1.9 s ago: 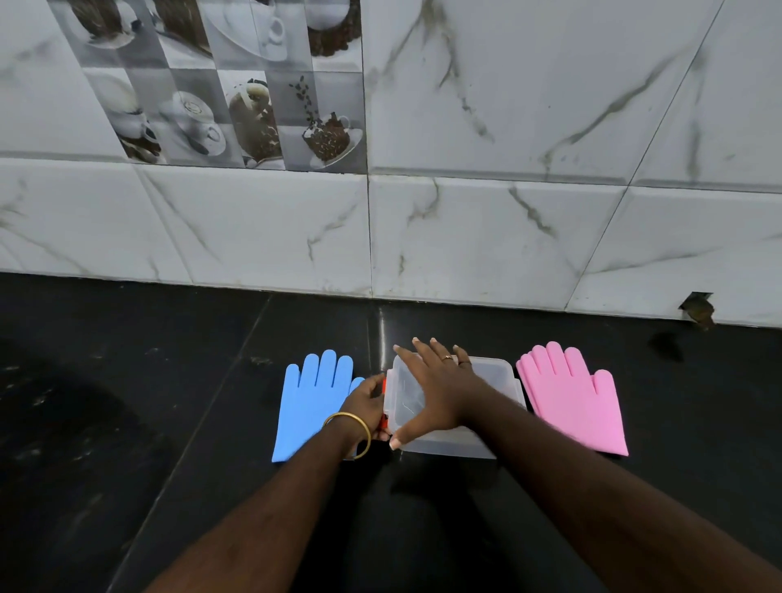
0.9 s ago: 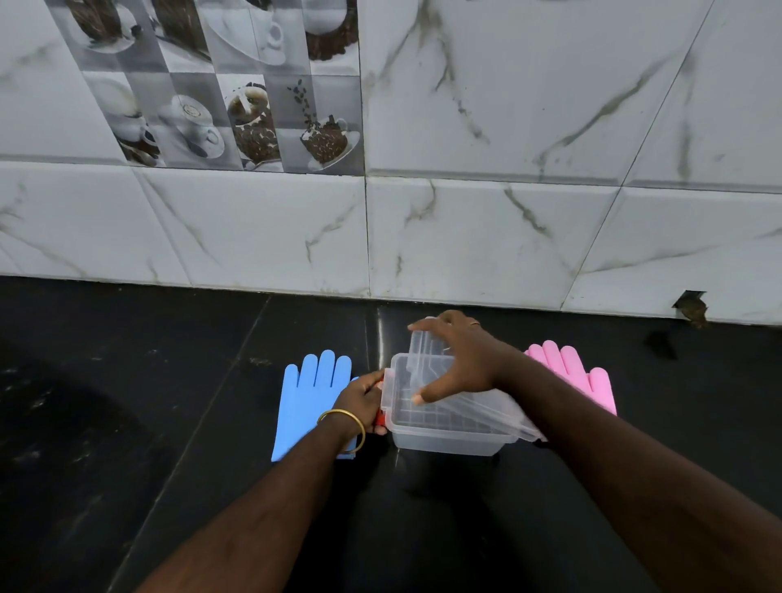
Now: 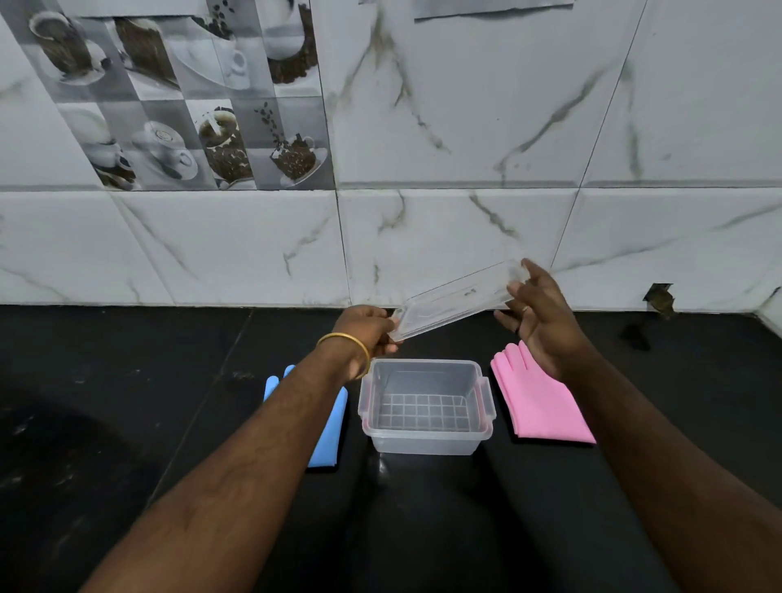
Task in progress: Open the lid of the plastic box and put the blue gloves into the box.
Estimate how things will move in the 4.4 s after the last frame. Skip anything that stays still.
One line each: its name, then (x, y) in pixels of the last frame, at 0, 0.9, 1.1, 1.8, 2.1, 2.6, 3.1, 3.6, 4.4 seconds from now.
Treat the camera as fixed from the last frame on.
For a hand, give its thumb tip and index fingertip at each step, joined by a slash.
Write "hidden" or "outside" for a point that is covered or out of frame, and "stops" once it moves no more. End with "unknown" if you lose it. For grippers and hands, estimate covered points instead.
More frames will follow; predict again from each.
clear plastic lid: (458, 301) (423, 348) (423, 351) stops
blue rubber gloves: (313, 418) (313, 418) (313, 418) (313, 418) (307, 412) (305, 365) (361, 331) (433, 323) (426, 341)
left hand: (396, 324)/(392, 320) (377, 348)/(375, 356) (380, 343)/(375, 361) (306, 475)/(313, 437) (297, 462)/(305, 439) (282, 347)/(281, 342) (372, 303)/(359, 229) (476, 391)/(466, 384) (351, 297)/(415, 307)
right hand: (506, 286)/(517, 263) (462, 335)/(465, 352) (457, 338)/(472, 354) (409, 325)/(438, 318) (364, 333)/(387, 322) (307, 356)/(321, 365) (374, 264)/(361, 294) (445, 303)/(442, 313) (462, 335)/(457, 335)

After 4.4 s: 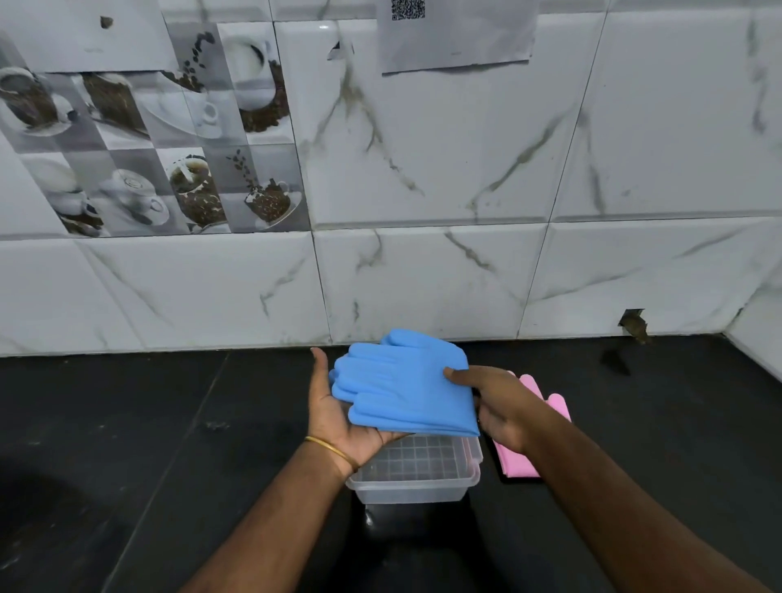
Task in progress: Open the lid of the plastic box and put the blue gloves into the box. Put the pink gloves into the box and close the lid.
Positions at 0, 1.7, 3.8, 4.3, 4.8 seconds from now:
blue rubber gloves: (407, 384) (407, 445) (425, 464) stops
pink rubber gloves: (530, 428) (530, 428) (533, 436) (521, 423) (548, 416)
left hand: (328, 345)/(394, 350) (400, 438)/(407, 440) unknown
right hand: (442, 378)/(438, 376) (423, 463)/(418, 439) (540, 387)/(523, 386) (600, 443)/(593, 438) (582, 392)/(566, 423)

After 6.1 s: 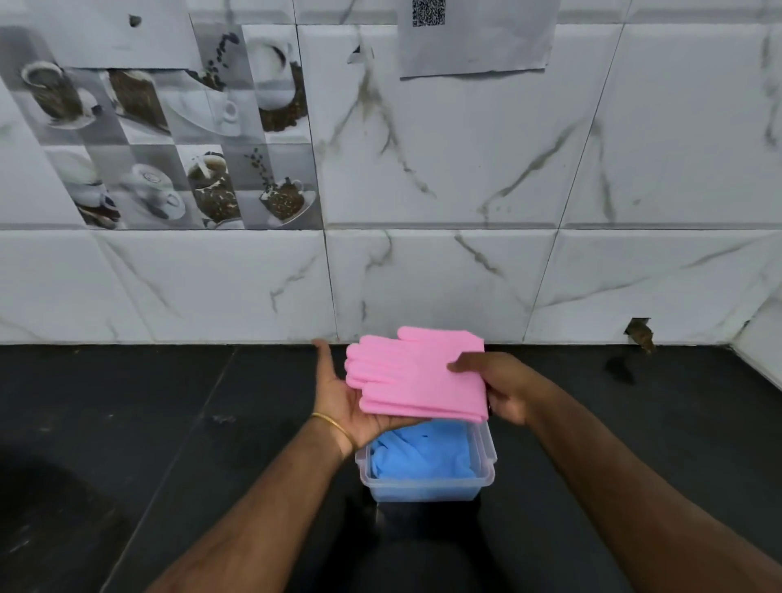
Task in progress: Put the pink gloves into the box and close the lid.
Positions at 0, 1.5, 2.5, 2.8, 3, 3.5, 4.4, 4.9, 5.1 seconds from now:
pink rubber gloves: (418, 375) (424, 439) (431, 451) (430, 453) (428, 453) (430, 454) (424, 450) stops
left hand: (332, 335)/(408, 352) (399, 421)/(413, 428) (405, 477)/(410, 432) (400, 480)/(415, 434) (399, 480)/(417, 437) (410, 482)/(416, 435) (398, 477)/(415, 419) (393, 478)/(411, 429) (407, 449)/(417, 428)
right hand: (448, 373)/(444, 366) (452, 455)/(430, 431) (456, 467)/(430, 423) (462, 472)/(431, 427) (459, 468)/(430, 431) (451, 451)/(431, 432) (440, 432)/(427, 417) (433, 433)/(423, 421) (444, 424)/(424, 416)

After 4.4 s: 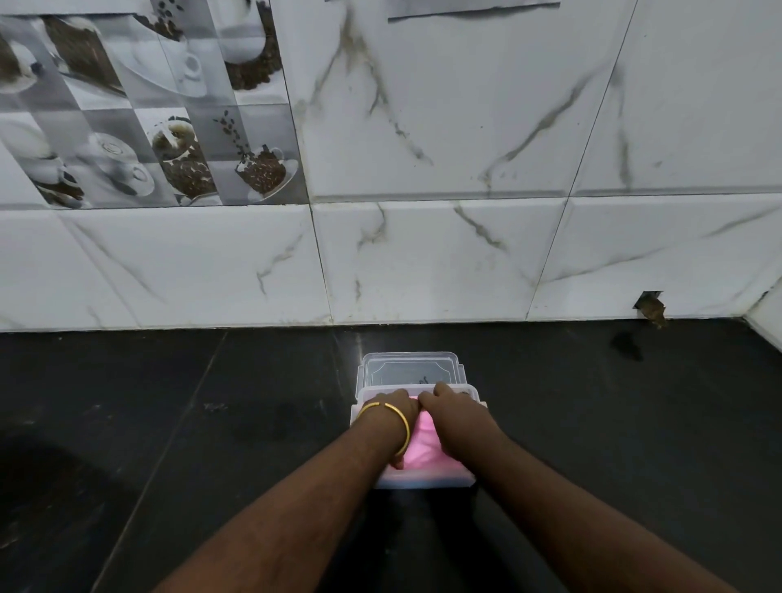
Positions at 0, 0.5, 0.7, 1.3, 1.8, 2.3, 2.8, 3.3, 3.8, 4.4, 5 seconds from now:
clear plastic lid: (411, 372) (411, 372) (411, 372) (410, 370) (413, 345) (421, 331) (420, 400) (422, 425) stops
left hand: (395, 467)/(413, 405) (391, 468)/(410, 415) (405, 438)/(415, 416) (367, 366)/(357, 388) (363, 314)/(363, 344) (352, 315)/(348, 334) (360, 404)/(354, 406) (363, 424)/(358, 426) (361, 431)/(349, 429) (363, 437)/(357, 439) (373, 425)/(362, 417)
right hand: (439, 420)/(426, 404) (432, 420)/(421, 407) (443, 411)/(422, 403) (448, 374)/(462, 381) (449, 335)/(458, 344) (490, 310)/(492, 330) (475, 395)/(492, 383) (476, 421)/(488, 410) (470, 426)/(491, 405) (468, 426)/(473, 437) (473, 415)/(481, 407)

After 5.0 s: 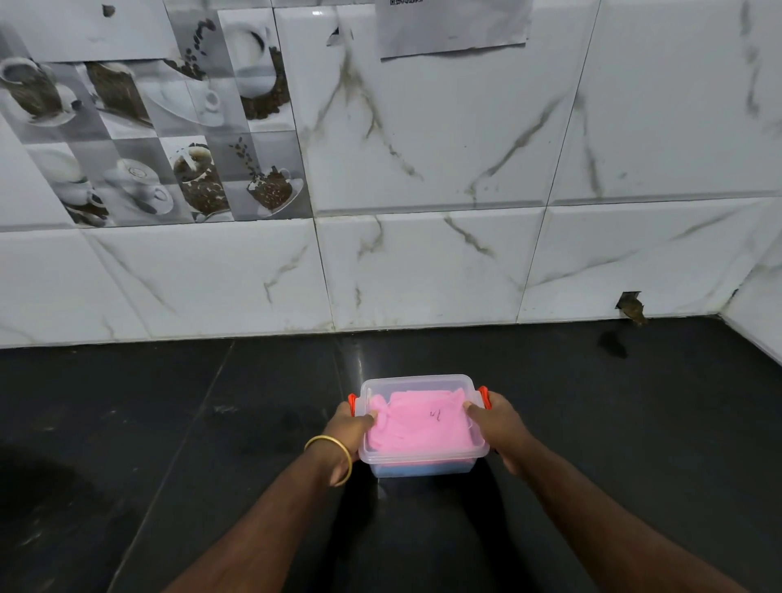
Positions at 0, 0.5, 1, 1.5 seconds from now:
clear plastic lid: (420, 417) (421, 416) (422, 415) (414, 360)
clear plastic box with red latches: (422, 429) (422, 429) (422, 427) (414, 371)
blue rubber gloves: (422, 470) (422, 470) (422, 468) (415, 405)
pink rubber gloves: (419, 422) (419, 422) (422, 423) (414, 367)
left hand: (376, 417)/(365, 412) (374, 411)/(364, 406) (413, 462)/(372, 389) (402, 395)/(373, 338)
right hand: (468, 404)/(475, 398) (469, 403)/(478, 394) (434, 455)/(452, 385) (432, 392)/(433, 345)

